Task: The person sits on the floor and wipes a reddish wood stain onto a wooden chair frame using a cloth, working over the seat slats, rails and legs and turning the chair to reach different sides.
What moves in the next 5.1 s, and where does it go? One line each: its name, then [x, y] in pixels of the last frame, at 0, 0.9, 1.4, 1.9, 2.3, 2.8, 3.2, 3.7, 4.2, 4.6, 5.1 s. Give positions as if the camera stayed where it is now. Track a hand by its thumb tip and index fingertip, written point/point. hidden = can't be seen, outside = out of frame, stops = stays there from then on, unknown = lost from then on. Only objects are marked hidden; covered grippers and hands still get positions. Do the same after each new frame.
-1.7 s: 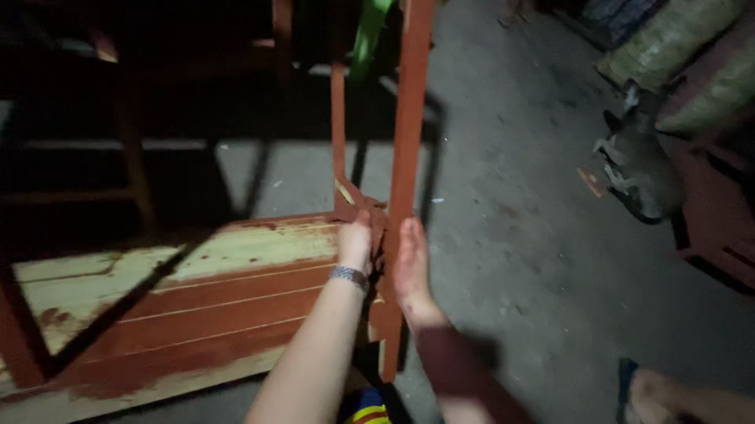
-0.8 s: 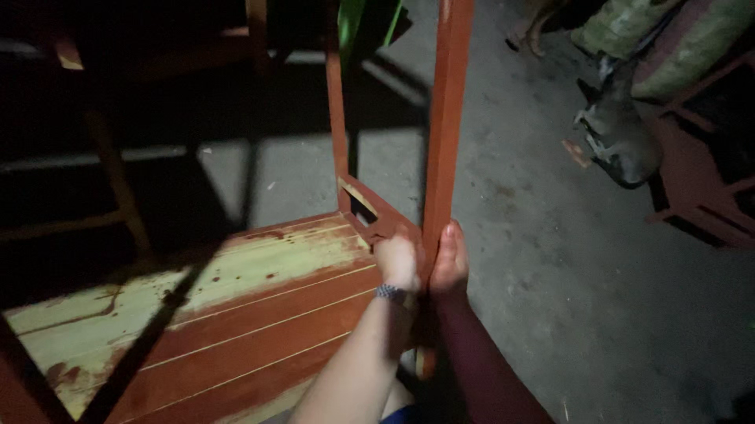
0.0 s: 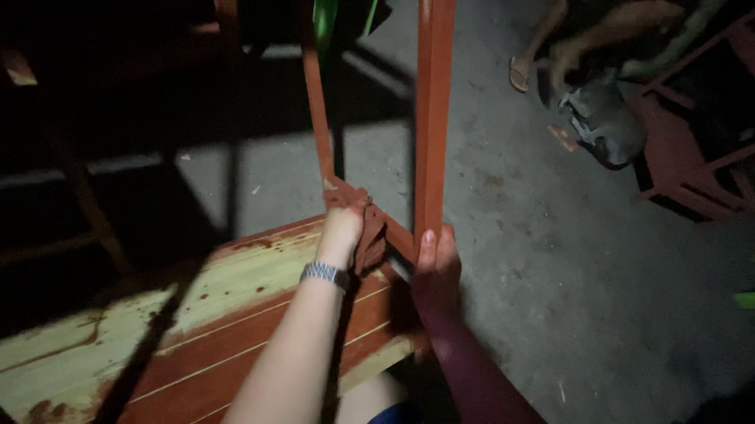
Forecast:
reddish-brown stained cloth: [363, 226] [343, 188] [344, 187] [336, 188] [337, 217] [266, 248] [339, 275] [415, 199] [438, 250] [408, 174] [397, 253]
left hand: [364, 194]/[372, 207] [355, 177]/[345, 173] [357, 183]/[357, 188] [357, 180]/[347, 187] [335, 182]/[354, 185] [236, 218]/[264, 210] [300, 274]/[334, 251] [290, 271]/[319, 260] [305, 270]/[329, 268] [276, 270]/[305, 265] [211, 298]/[249, 280]
right hand: [431, 233]/[426, 231] [432, 232]/[429, 228] [434, 242]/[427, 235] [432, 241]/[426, 241] [424, 220]/[432, 213] [442, 233]/[457, 210] [324, 305]/[345, 248] [397, 221]/[434, 176] [428, 253]/[460, 218] [388, 194]/[411, 138] [394, 266]/[413, 222]

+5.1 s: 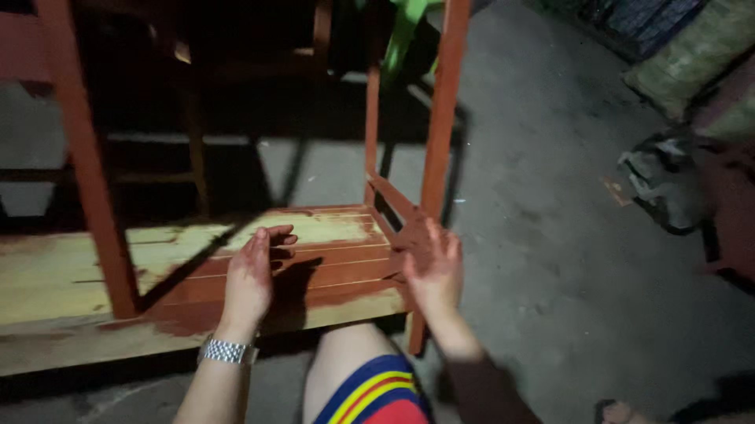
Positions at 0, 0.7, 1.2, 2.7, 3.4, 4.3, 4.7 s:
reddish-brown stained cloth: [413, 241] [404, 293] [270, 323] [329, 319] [435, 300] [431, 289] [443, 358]
left hand: [259, 229]/[289, 232] [179, 282]/[183, 267] [194, 268]/[177, 258] [182, 253]/[160, 247] [178, 254]/[155, 247] [172, 252]/[143, 247] [168, 254]/[145, 248]
right hand: [408, 254]/[430, 216] [377, 284]/[403, 273] [234, 320]/[271, 296] [308, 311]/[351, 297] [419, 280]/[466, 276] [410, 290]/[450, 274] [435, 347]/[472, 337]

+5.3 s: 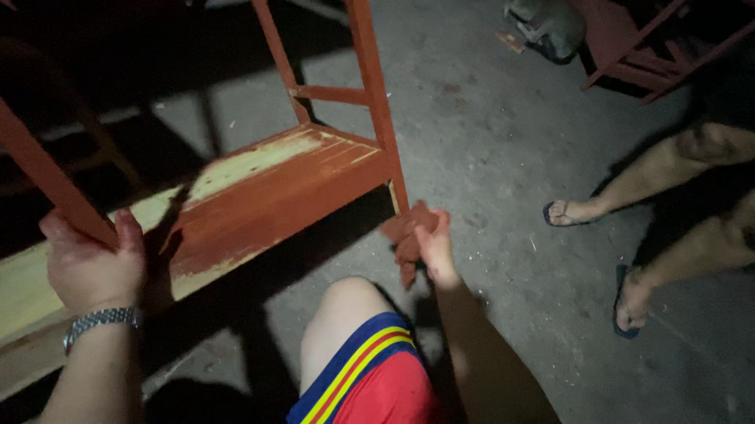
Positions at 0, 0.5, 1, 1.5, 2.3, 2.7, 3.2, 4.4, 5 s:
reddish-brown stained cloth: [409, 233] [400, 204] [414, 221] [425, 190] [433, 205] [428, 206] [444, 218] [425, 206] [429, 221]
left hand: [122, 223]/[76, 221] [376, 236]/[358, 209] [366, 218]/[374, 212] [397, 197]/[388, 180] [405, 198]/[386, 189] [402, 194]/[388, 191] [416, 229]/[399, 204] [389, 181]/[400, 178] [396, 221]/[407, 217]
right hand: [414, 220]/[427, 203] [437, 195]/[419, 183] [470, 210]/[452, 200] [474, 183]/[453, 171] [484, 211]/[462, 195] [474, 209]/[449, 193] [493, 213]/[465, 194] [468, 204]/[453, 192] [477, 209]/[463, 201]

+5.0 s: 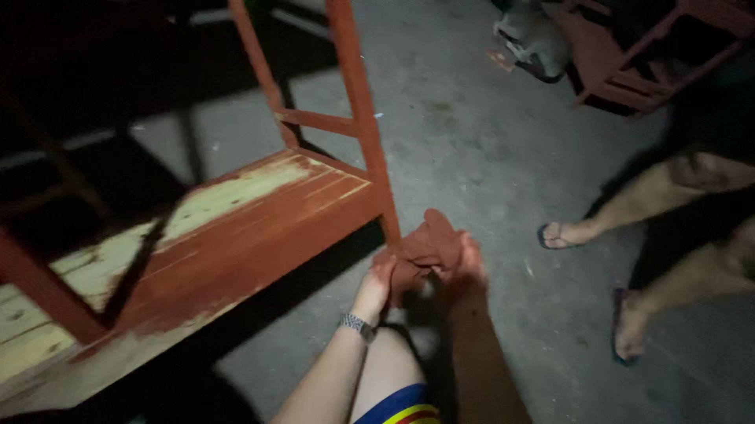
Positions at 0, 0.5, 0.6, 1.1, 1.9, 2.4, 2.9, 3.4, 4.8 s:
reddish-brown stained cloth: [422, 250] [423, 225] [409, 230] [357, 187] [233, 264] [309, 207] [153, 307] [237, 254] [113, 333]
left hand: [388, 251]/[399, 245] [398, 189]/[416, 193] [399, 198]/[389, 207] [47, 240]/[51, 239] outside [39, 274]/[21, 262] outside/[23, 254] [31, 257]/[76, 246] outside
right hand: [472, 238]/[457, 229] [470, 233]/[425, 204] [403, 277]/[429, 210] [327, 202]/[361, 183] [225, 296]/[218, 253] [285, 220]/[302, 203] [93, 361]/[104, 292] [210, 278]/[226, 236] [39, 315]/[71, 290]

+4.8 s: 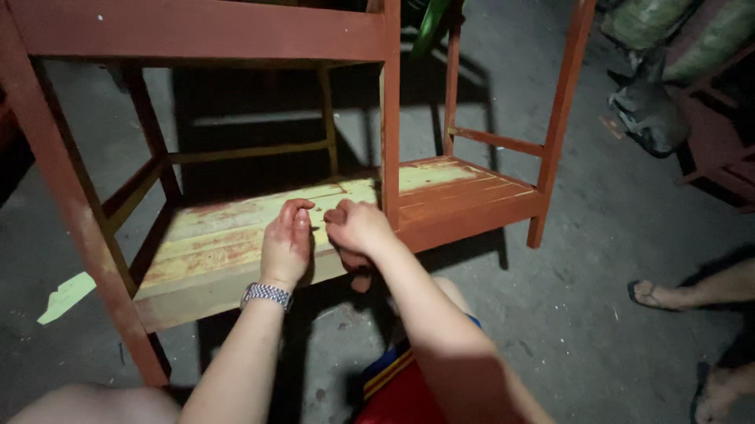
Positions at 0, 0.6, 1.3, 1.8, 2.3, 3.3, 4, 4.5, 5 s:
reddish-brown stained cloth: [352, 247] [365, 238] [391, 106] [383, 117] [391, 169] [385, 212] [388, 163] [385, 137] [389, 131]
left hand: [303, 209]/[309, 205] [303, 202]/[310, 205] [303, 203]/[304, 207] [298, 203]/[302, 210] [303, 202]/[303, 209] [318, 219]/[320, 214] [350, 115]/[348, 98] [347, 64]/[340, 66] [375, 71]/[364, 64]
right hand: [323, 221]/[331, 213] [354, 235]/[356, 214] [349, 93]/[407, 46] [360, 138]/[409, 89] [386, 152]/[414, 117] [389, 189]/[408, 170] [424, 189]/[438, 167] [403, 158]/[424, 139] [400, 152]/[413, 140]

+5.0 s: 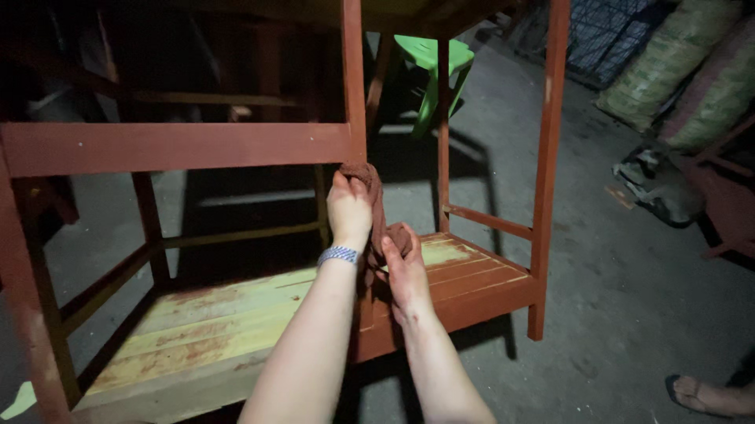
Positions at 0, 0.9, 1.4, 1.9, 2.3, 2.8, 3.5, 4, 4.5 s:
reddish-brown stained cloth: [375, 218] [379, 220] [373, 259] [387, 210] [376, 266] [376, 291] [378, 301] [378, 309] [390, 313]
left hand: [359, 165]/[350, 158] [366, 164]/[342, 161] [361, 224]/[349, 214] [377, 156]/[352, 154] [374, 229]/[359, 212] [377, 306]/[354, 301] [375, 312]/[353, 309] [375, 323]/[356, 322] [277, 281]/[291, 292]
right hand: [386, 239]/[402, 224] [385, 247]/[399, 232] [390, 275]/[402, 258] [404, 203]/[429, 182] [393, 256]/[407, 235] [391, 296]/[407, 272] [389, 297]/[403, 273] [403, 313]/[414, 286] [393, 315]/[408, 287]

